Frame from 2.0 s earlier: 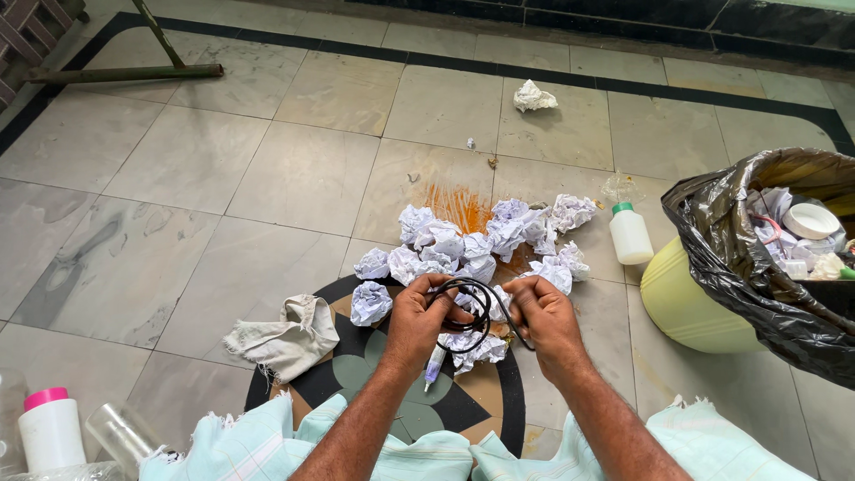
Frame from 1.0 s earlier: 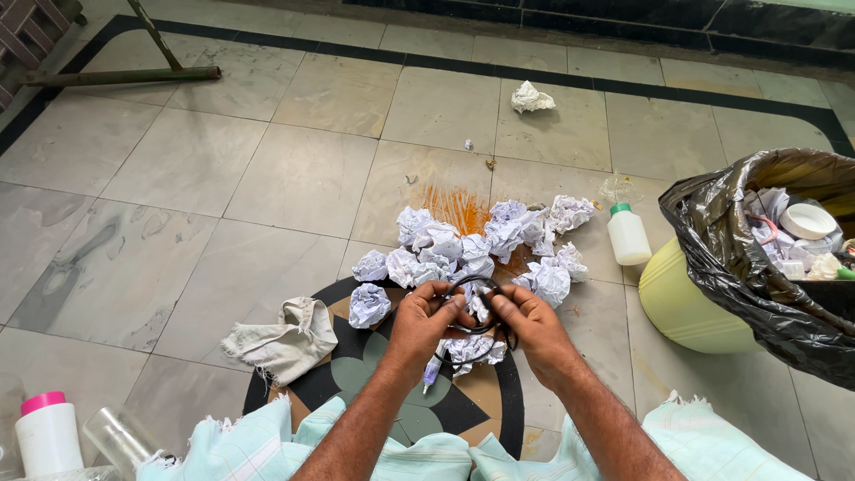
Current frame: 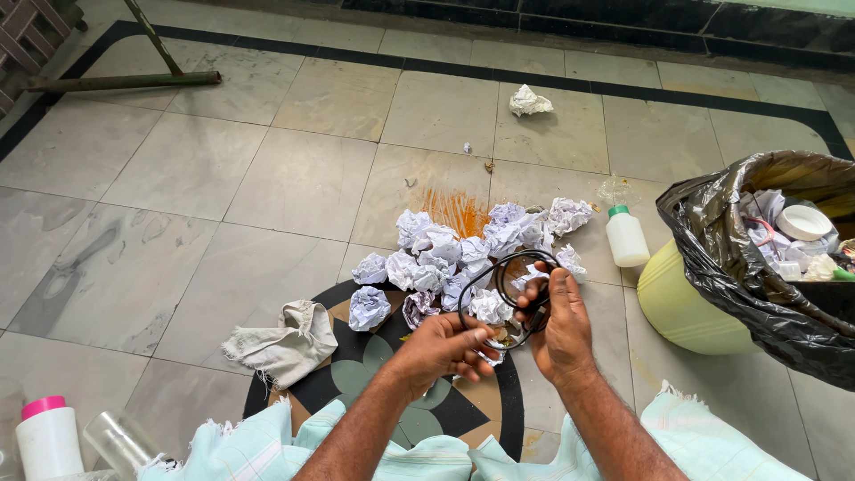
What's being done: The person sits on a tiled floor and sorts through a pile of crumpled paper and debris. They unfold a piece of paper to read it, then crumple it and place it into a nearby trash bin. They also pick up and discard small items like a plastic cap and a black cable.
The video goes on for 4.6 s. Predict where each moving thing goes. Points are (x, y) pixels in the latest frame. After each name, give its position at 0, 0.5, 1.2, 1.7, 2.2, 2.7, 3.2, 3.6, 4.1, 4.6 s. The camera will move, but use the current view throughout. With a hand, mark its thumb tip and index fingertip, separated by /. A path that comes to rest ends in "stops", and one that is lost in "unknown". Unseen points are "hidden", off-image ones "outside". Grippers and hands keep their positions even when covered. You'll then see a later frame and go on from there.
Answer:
coiled black cable: (516, 291) (498, 286) (502, 305) (499, 308) (512, 277) (487, 278) (503, 292) (484, 315) (482, 320) (491, 316)
left hand: (483, 330)/(490, 336) (464, 308)/(469, 313) (464, 296)/(476, 291) (471, 307)/(477, 303) (453, 281)/(460, 285) (418, 262)/(425, 264) (474, 313)/(472, 319) (470, 307)/(472, 293) (464, 296)/(464, 320) (474, 306)/(492, 302)
right hand: (562, 273)/(537, 270) (530, 281)/(520, 276) (522, 290)/(509, 288) (523, 295)/(513, 288) (535, 277)/(524, 270) (515, 286)/(503, 279) (524, 287)/(518, 274) (497, 296)/(488, 295) (494, 296)/(483, 293) (515, 285)/(501, 296)

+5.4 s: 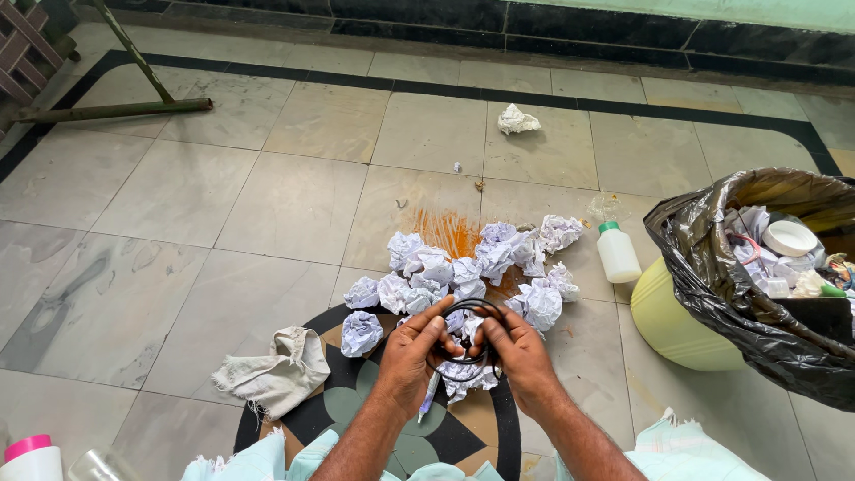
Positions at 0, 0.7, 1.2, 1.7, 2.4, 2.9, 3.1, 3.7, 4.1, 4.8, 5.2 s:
coiled black cable: (466, 337) (500, 334) (472, 319) (487, 329) (477, 317) (496, 317) (474, 316) (479, 326) (480, 333) (474, 352) (473, 369)
left hand: (439, 319)/(451, 301) (469, 341)/(485, 335) (437, 316)/(450, 308) (462, 333)/(468, 325) (447, 325)/(455, 319) (467, 334)/(475, 323) (448, 323)/(457, 314) (453, 329)/(463, 319) (458, 334)/(464, 318) (457, 346)/(458, 314) (459, 359)/(463, 343)
right hand: (488, 321)/(475, 312) (512, 310)/(505, 297) (498, 336)/(489, 287) (500, 321)/(496, 303) (491, 327)/(491, 292) (494, 321)/(499, 296) (503, 327)/(494, 298) (503, 317)/(493, 297) (483, 331)/(477, 313) (488, 337)/(486, 306) (496, 340)/(479, 326)

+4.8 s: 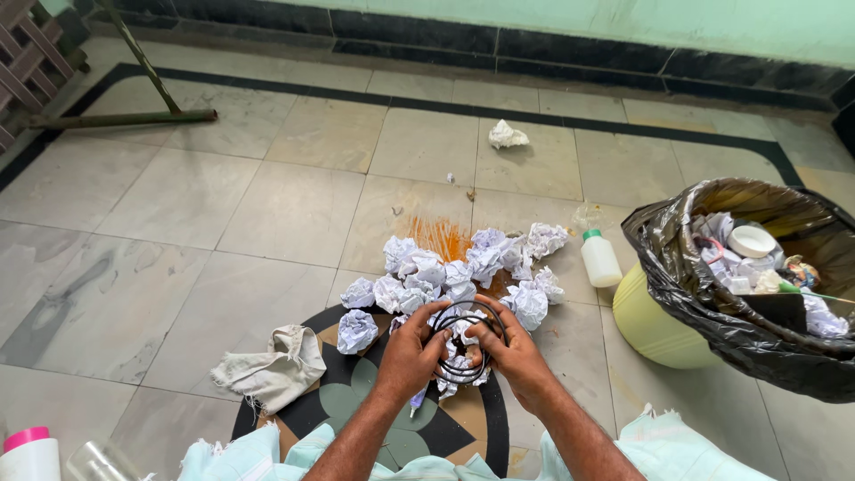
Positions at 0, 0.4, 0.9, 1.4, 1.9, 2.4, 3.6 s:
coiled black cable: (465, 341) (463, 357) (466, 344) (478, 329) (444, 345) (462, 328) (456, 320)
left hand: (449, 335)/(450, 306) (450, 347)/(454, 332) (452, 331)/(445, 331) (462, 304)/(461, 308) (427, 317)/(427, 321) (453, 309)/(459, 315) (444, 299)/(453, 315)
right hand: (478, 326)/(476, 299) (485, 329)/(469, 317) (490, 325)/(476, 304) (505, 301)/(494, 284) (463, 335)/(449, 318) (481, 342)/(477, 282) (473, 315)/(474, 289)

